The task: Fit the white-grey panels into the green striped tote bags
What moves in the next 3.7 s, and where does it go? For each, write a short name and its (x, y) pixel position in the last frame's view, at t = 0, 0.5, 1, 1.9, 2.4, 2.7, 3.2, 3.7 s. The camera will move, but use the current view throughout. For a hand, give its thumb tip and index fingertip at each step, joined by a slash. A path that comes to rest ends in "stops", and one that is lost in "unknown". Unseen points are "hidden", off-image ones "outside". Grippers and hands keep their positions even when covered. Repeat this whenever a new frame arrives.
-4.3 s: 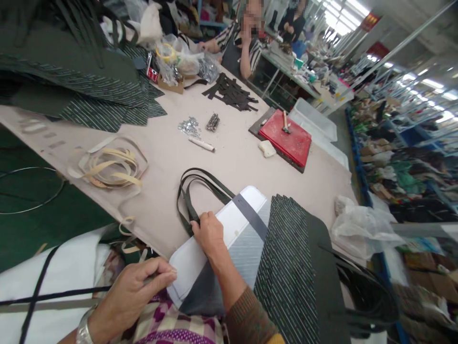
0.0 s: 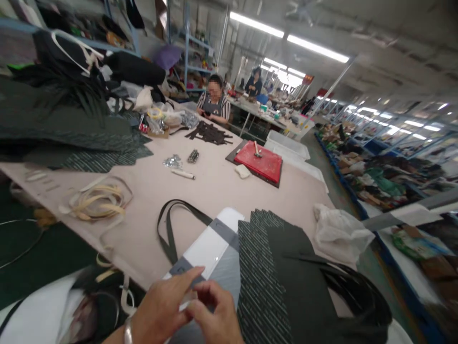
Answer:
beige double-sided tape strip: (127, 294) (177, 305) (181, 300) (193, 292) (183, 298) (181, 299) (181, 293) (123, 281)
left hand: (189, 310)/(201, 279) (184, 312)/(193, 287) (186, 296)/(194, 270) (188, 301)/(183, 313) (183, 297)/(178, 310) (180, 299)/(180, 311) (178, 291)/(177, 304) (175, 288)/(172, 302)

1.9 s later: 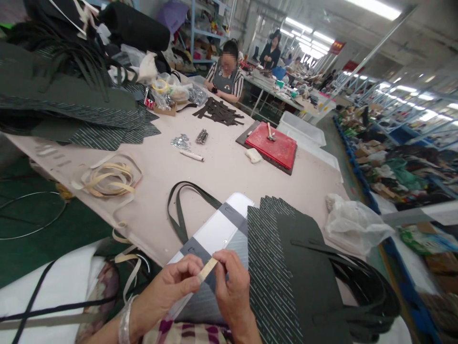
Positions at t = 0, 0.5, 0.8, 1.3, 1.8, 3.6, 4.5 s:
green striped bag panel with white-grey backing: (217, 247) (217, 247) (217, 247) (217, 247) (217, 247) (306, 295) (291, 282)
beige double-sided tape strip: (207, 269) (197, 273) (195, 274) (195, 268) (139, 252) (163, 287) (211, 279)
left hand: (202, 279)/(197, 287) (197, 272)/(192, 284) (194, 274)/(194, 284) (192, 266)/(191, 277) (188, 262)/(186, 273) (220, 314)/(201, 326) (212, 281)/(205, 295)
right hand: (220, 265)/(210, 262) (213, 272)/(206, 263) (201, 276)/(194, 276) (202, 269)/(196, 273) (228, 238)/(226, 242) (372, 302)/(369, 303) (222, 276)/(217, 280)

